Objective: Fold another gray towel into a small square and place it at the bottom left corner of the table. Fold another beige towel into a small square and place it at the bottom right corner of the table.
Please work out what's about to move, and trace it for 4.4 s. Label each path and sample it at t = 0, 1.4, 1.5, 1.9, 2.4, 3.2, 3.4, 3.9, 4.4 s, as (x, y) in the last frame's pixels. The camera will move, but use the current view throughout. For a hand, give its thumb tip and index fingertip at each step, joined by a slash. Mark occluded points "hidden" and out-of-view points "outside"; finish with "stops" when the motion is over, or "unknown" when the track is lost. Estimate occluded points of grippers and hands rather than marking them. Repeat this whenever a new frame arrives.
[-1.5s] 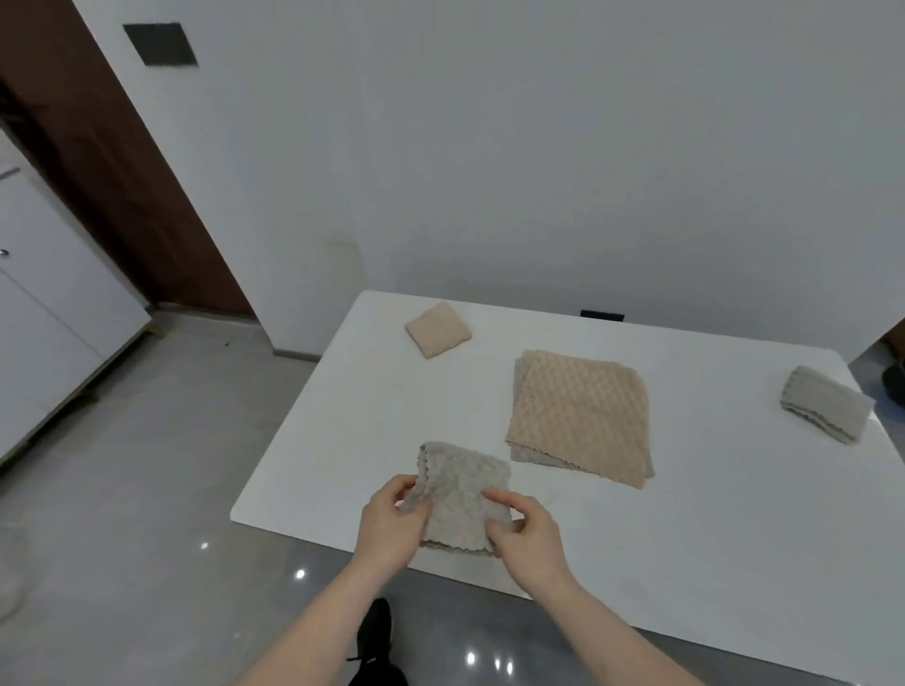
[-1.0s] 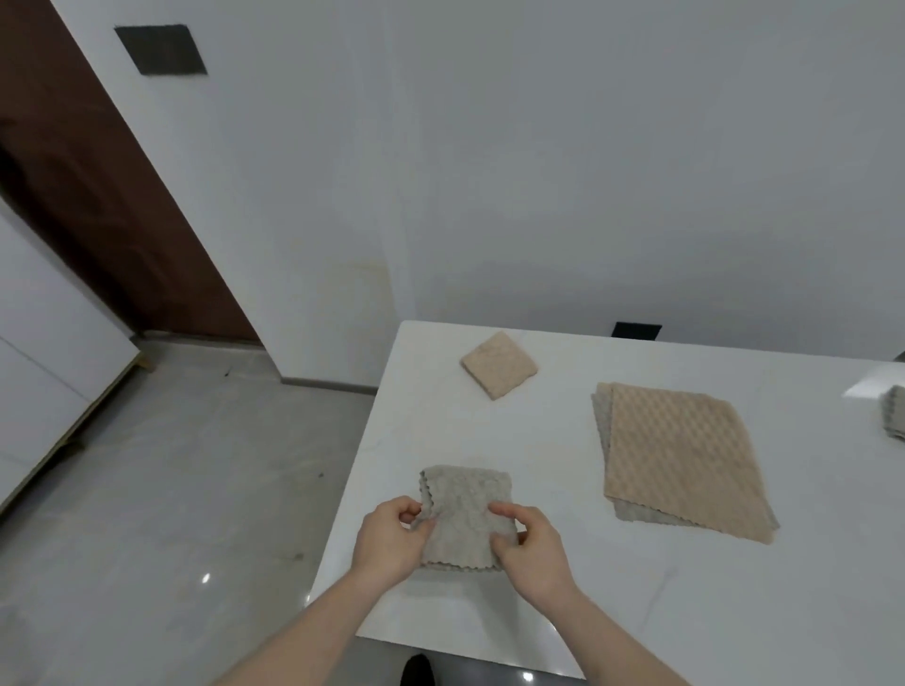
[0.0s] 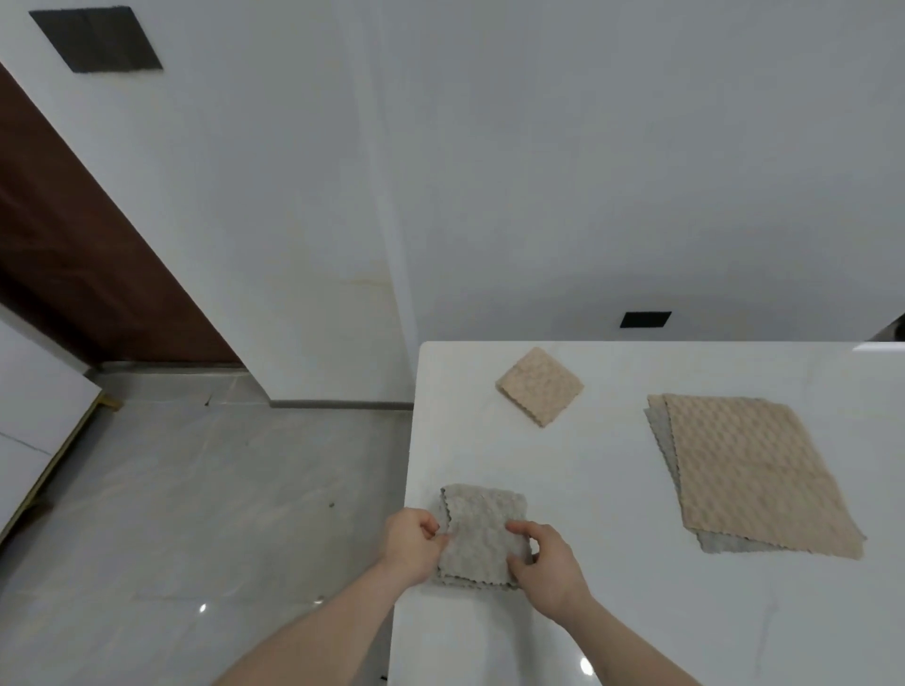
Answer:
light gray folded towel: (481, 536) (450, 519) (448, 517) (450, 516) (443, 513) stops
left hand: (445, 535)/(438, 540) (387, 549)/(415, 511) (393, 538)/(410, 517) (441, 521)/(466, 500) (560, 568)/(569, 536) (687, 598)/(687, 555) (730, 596)/(722, 552) (826, 616)/(793, 564) (756, 547)/(744, 503)
right hand: (513, 560)/(508, 527) (447, 582)/(446, 539) (454, 579)/(453, 539) (520, 564)/(528, 510) (635, 616)/(628, 545) (815, 656)/(799, 581) (857, 644)/(832, 569) outside (847, 552)/(827, 509)

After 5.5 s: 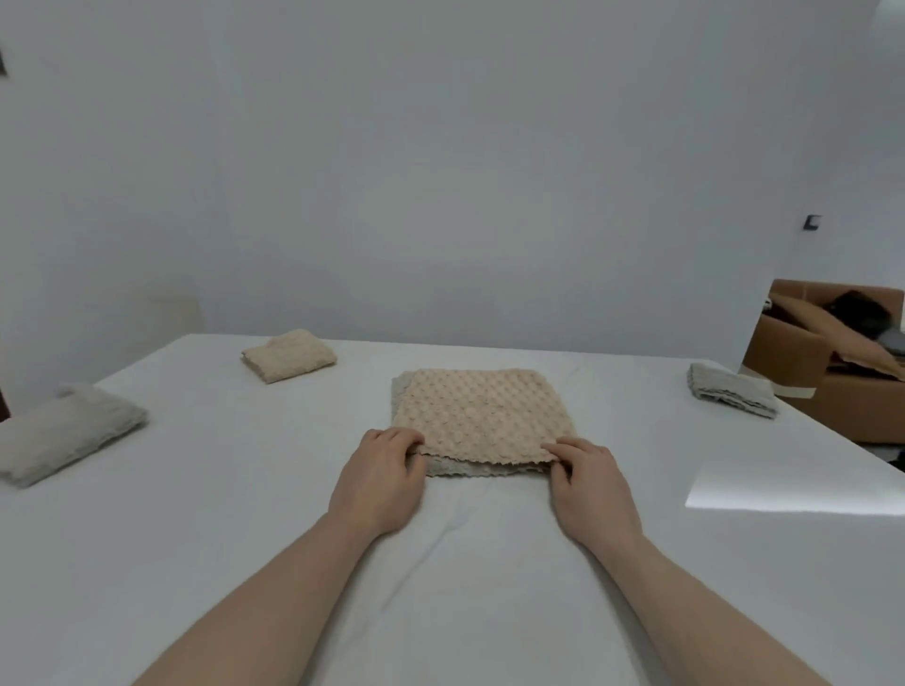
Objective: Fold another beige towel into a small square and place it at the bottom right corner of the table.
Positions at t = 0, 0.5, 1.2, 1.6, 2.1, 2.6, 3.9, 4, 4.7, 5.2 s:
beige textured towel: (482, 414) (481, 410) (488, 411) (488, 408) (498, 368) (502, 460) (479, 513) (483, 515) (468, 391) (507, 403)
left hand: (417, 450)/(424, 440) (407, 440)/(414, 435) (422, 458)/(422, 405) (419, 435)/(422, 437) (408, 304)/(413, 293) (338, 222)/(311, 265) (416, 436)/(405, 415) (414, 436)/(404, 415) (354, 254)/(365, 254) (307, 196)/(308, 231)
right hand: (559, 463)/(543, 447) (563, 452)/(544, 435) (563, 453)/(553, 444) (568, 452)/(559, 447) (610, 335)/(585, 324) (688, 284)/(674, 322) (549, 441)/(540, 443) (549, 440)/(540, 446) (620, 300)/(596, 303) (718, 258)/(692, 284)

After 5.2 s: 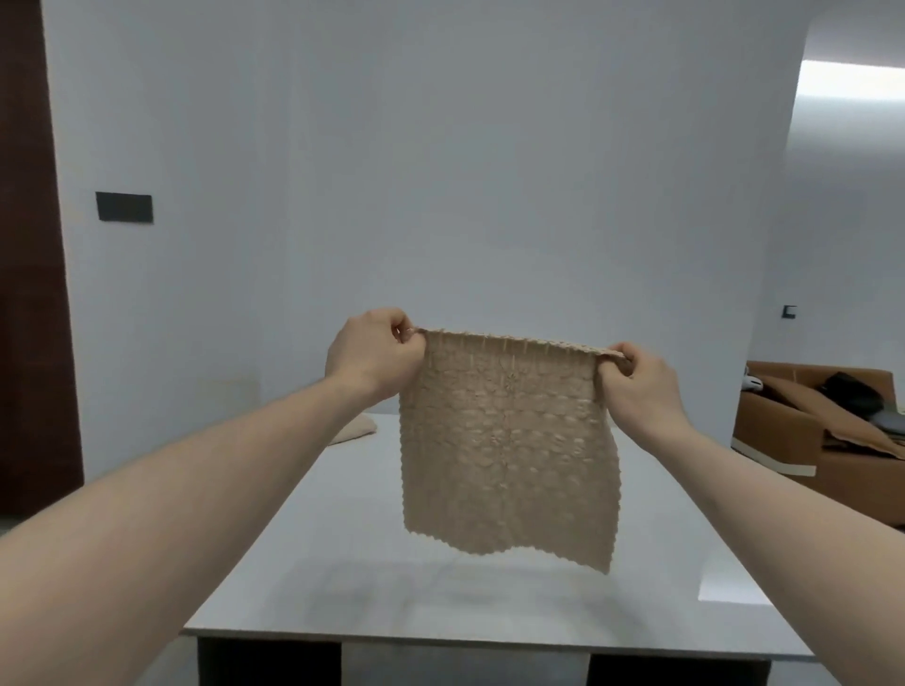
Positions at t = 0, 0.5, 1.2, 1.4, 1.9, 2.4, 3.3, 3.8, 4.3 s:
beige textured towel: (509, 446) (504, 530) (507, 555) (505, 558) (525, 560) (513, 557) stops
left hand: (411, 334)/(410, 350) (419, 434)/(422, 445) (427, 530)/(416, 540) (429, 567)/(415, 572) (477, 540)/(479, 525) (511, 554)/(485, 516) (408, 539)/(407, 513) (411, 541)/(407, 516) (418, 528)/(410, 520)
right hand: (610, 361)/(598, 374) (579, 440)/(564, 443) (590, 529)/(575, 532) (600, 563)/(582, 567) (573, 535)/(566, 519) (559, 546)/(570, 518) (566, 533)/(589, 519) (565, 548)/(581, 555) (566, 545)/(589, 536)

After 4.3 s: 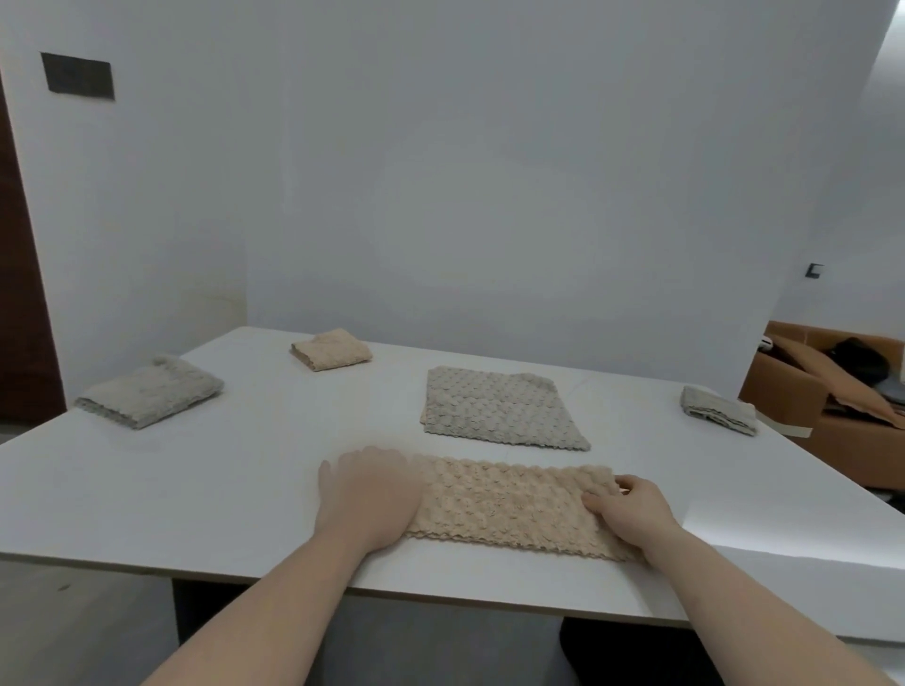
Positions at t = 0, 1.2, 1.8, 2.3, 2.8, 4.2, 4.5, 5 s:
beige textured towel: (512, 505) (461, 491) (448, 489) (455, 496) (455, 495) (458, 495) (465, 493) (481, 410)
left hand: (414, 468)/(405, 458) (429, 458)/(419, 480) (424, 462)/(424, 437) (428, 484)/(427, 448) (425, 484)/(426, 449) (426, 484)/(416, 448) (427, 486)/(421, 465) (439, 406)/(428, 401)
right hand: (580, 497)/(604, 488) (466, 447)/(463, 431) (476, 492)/(486, 457) (477, 492)/(490, 458) (478, 493)/(498, 458) (482, 497)/(508, 465) (487, 482)/(510, 453) (522, 395)/(536, 382)

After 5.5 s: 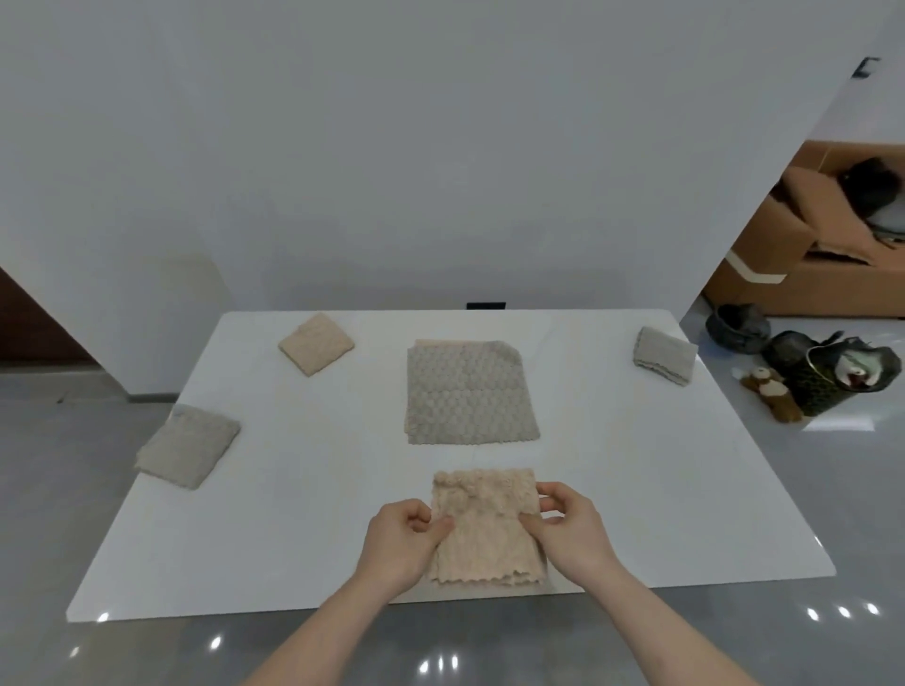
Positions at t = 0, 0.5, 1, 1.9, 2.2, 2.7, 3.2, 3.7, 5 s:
beige textured towel: (486, 526) (606, 500) (644, 482) (709, 433) (706, 430) (705, 437) (700, 444) (697, 446) (701, 430)
gray folded towel: (665, 355) (665, 355) (665, 355) (665, 355) (665, 355) (665, 355) (663, 350) (610, 324) (611, 325)
left hand: (450, 520)/(433, 542) (587, 490)/(582, 515) (623, 470)/(619, 491) (707, 431)/(711, 445) (704, 428)/(702, 440) (703, 430)/(704, 439) (698, 438)/(676, 443) (680, 439)/(680, 442) (725, 452)/(691, 421)
right hand: (521, 517)/(524, 493) (652, 488)/(649, 470) (692, 470)/(686, 453) (743, 404)/(731, 389) (734, 402)/(723, 388) (727, 408)/(712, 396) (686, 364)/(688, 358) (635, 335)/(632, 323) (736, 427)/(711, 399)

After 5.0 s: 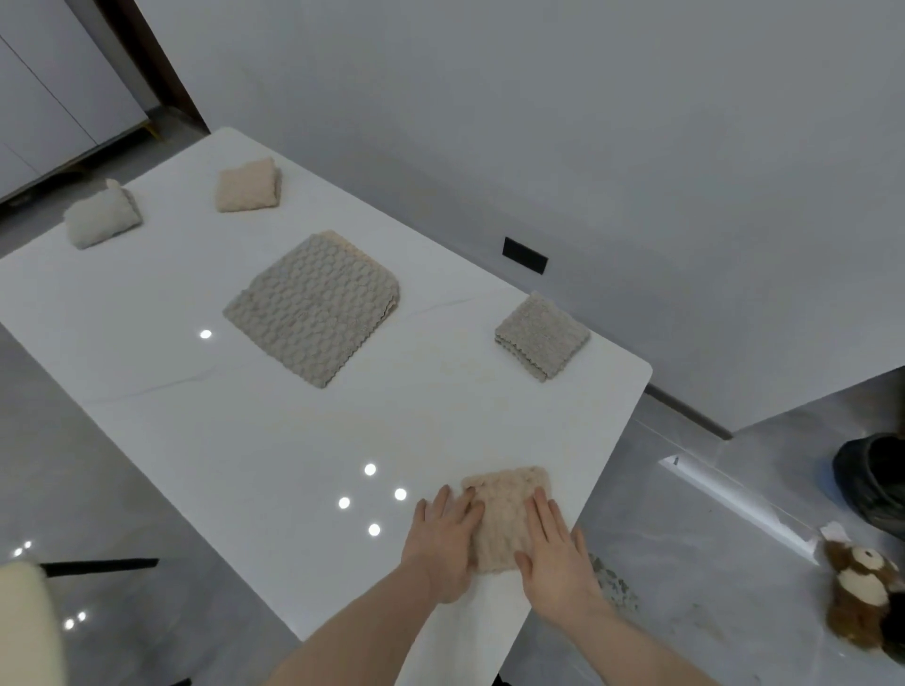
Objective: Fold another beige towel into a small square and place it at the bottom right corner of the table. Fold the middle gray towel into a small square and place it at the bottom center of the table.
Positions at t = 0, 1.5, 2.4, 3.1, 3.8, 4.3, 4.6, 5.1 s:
left hand: (463, 554)/(475, 495) (196, 459)/(226, 412) (71, 407)/(117, 365) (78, 328)/(126, 302) (217, 326)/(245, 310) (229, 325)/(243, 317) (220, 322)/(238, 317) (216, 313)/(230, 315)
right hand: (521, 546)/(535, 495) (307, 494)/(334, 430) (189, 459)/(238, 406) (165, 386)/(218, 353) (274, 369)/(301, 350) (287, 370)/(296, 360) stops

